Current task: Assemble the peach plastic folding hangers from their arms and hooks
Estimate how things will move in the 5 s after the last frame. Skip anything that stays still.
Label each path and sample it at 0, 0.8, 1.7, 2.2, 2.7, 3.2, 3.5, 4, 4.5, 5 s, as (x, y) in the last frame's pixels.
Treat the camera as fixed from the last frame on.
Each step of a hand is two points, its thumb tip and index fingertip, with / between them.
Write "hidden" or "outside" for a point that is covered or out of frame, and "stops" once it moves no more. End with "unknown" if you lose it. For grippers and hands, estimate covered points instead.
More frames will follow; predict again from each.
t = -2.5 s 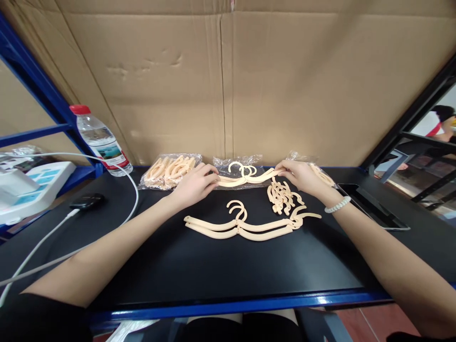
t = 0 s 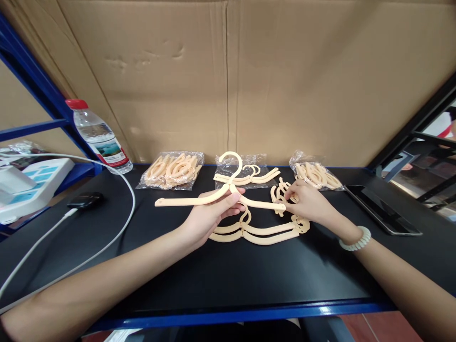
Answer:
peach plastic folding hanger: (232, 186) (227, 182) (225, 180) (224, 183) (226, 186) (228, 189) (228, 189) (231, 190) (223, 186) (243, 181)
small curved peach hanger end piece: hidden (287, 198) (294, 183) (291, 185) (287, 191) (288, 189) (288, 189) (295, 184) (297, 181) (314, 169)
left hand: (243, 194)/(245, 192) (239, 191)/(243, 189) (236, 189)/(239, 186) (235, 190)/(238, 190) (237, 193)/(239, 191) (239, 196)/(242, 194) (240, 197)/(244, 196) (242, 200)/(247, 201) (236, 193)/(238, 192) (222, 172)/(219, 175)
right hand: (278, 200)/(286, 202) (279, 194)/(289, 203) (290, 184)/(288, 179) (284, 194)/(285, 197) (280, 199)/(287, 202) (284, 198)/(292, 198) (283, 198)/(292, 200) (280, 198)/(288, 200) (279, 195)/(283, 196) (293, 184)/(301, 183)

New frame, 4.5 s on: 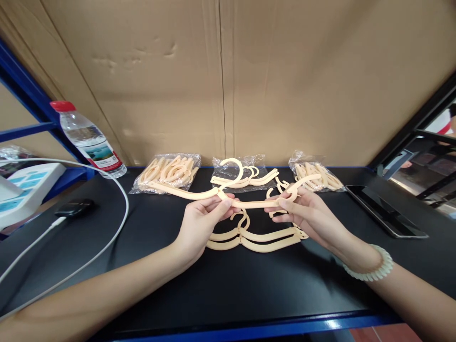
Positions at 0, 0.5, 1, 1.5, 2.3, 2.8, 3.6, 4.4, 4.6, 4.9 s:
peach plastic folding hanger: (219, 192) (240, 186) (233, 199) (243, 228) (245, 233) (244, 233) (243, 237) stops
small curved peach hanger end piece: (298, 184) (316, 172) (316, 178) (320, 206) (316, 220) (314, 218) (310, 216) stops
left hand: (233, 199)/(235, 197) (217, 177)/(215, 179) (203, 200)/(201, 196) (205, 223)/(205, 218) (210, 233)/(211, 230) (220, 255)/(223, 237) (217, 226)/(219, 224) (203, 198)/(200, 205) (209, 204)/(209, 201) (217, 192)/(222, 188)
right hand: (278, 200)/(283, 200) (293, 188)/(302, 186) (312, 180)/(314, 189) (328, 209)/(322, 212) (319, 223)/(315, 219) (303, 253)/(289, 235) (297, 187)/(298, 191) (331, 163)/(337, 168) (322, 167)/(329, 170) (316, 170)/(325, 174)

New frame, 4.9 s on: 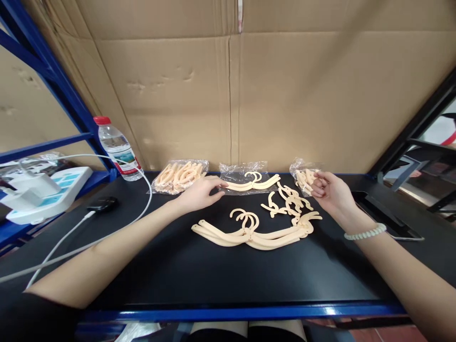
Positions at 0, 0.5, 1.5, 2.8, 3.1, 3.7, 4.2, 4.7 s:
peach plastic folding hanger: (252, 185) (252, 184) (254, 177) (222, 189) (216, 186) (215, 186) (215, 187) (218, 192)
small curved peach hanger end piece: hidden hidden hidden hidden hidden (290, 205) (296, 177) (284, 195)
left hand: (224, 192)/(228, 189) (230, 189)/(231, 190) (222, 182)/(223, 183) (238, 202)/(240, 199) (231, 198)/(235, 195) (230, 199)/(232, 196) (230, 200)/(233, 196) (234, 205)/(236, 201)
right hand: (313, 174)/(321, 177) (307, 176)/(319, 180) (290, 182)/(285, 177) (285, 192)/(272, 198) (296, 196)/(286, 190) (287, 210)/(289, 207) (285, 197)/(286, 194) (277, 204)/(278, 208)

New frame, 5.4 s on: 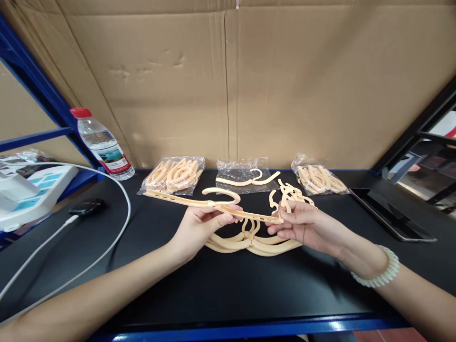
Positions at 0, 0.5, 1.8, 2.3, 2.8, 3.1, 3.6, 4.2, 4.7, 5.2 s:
peach plastic folding hanger: (212, 203) (214, 203) (213, 196) (211, 196) (244, 193) (241, 207) (239, 233) (243, 238) stops
small curved peach hanger end piece: (285, 202) (283, 205) (303, 200) (304, 183) (316, 183) (316, 197) (314, 217) stops
left hand: (235, 217)/(238, 208) (236, 219)/(239, 215) (233, 212)/(234, 208) (224, 201)/(225, 193) (208, 197)/(205, 188) (203, 212)/(200, 206) (200, 237)/(196, 232) (204, 242)/(205, 236) (206, 196)/(204, 198) (205, 196)/(197, 197)
right hand: (279, 214)/(285, 217) (276, 218)/(282, 220) (277, 213)/(281, 216) (317, 179)/(322, 181) (332, 179)/(328, 177) (332, 199)/(325, 197) (330, 221)/(326, 219) (330, 226)/(323, 221) (325, 166)/(328, 170) (329, 169)/(335, 170)

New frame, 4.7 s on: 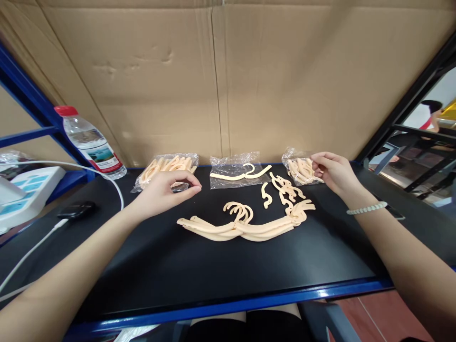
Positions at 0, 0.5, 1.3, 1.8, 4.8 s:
left hand: (200, 189)/(198, 191) (199, 189)/(191, 190) (237, 233)/(232, 231) (238, 238)/(232, 234) unknown
right hand: (310, 158)/(313, 161) (314, 160)/(319, 161) (312, 159)/(317, 160) (294, 173)/(301, 175) (303, 162)/(296, 179)

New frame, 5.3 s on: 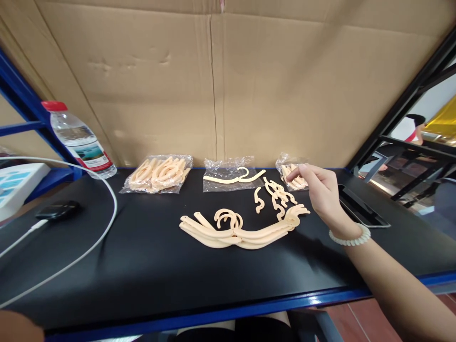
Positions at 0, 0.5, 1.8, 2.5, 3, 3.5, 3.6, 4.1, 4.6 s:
peach plastic folding hanger: (239, 179) (239, 179) (239, 175) (247, 168) (226, 172) (222, 195) (220, 193) (217, 189) (212, 185)
small curved peach hanger end piece: (259, 199) (259, 199) (259, 199) (259, 199) (259, 199) (259, 199) (259, 199) (258, 200) (273, 189)
right hand: (298, 167)/(289, 183) (308, 160)/(297, 175) (279, 176)/(279, 170) (286, 172)/(286, 172) (265, 193)/(264, 192) (274, 186)/(267, 189) (284, 175)/(272, 184) (255, 208)/(264, 205) (276, 190)/(287, 195)

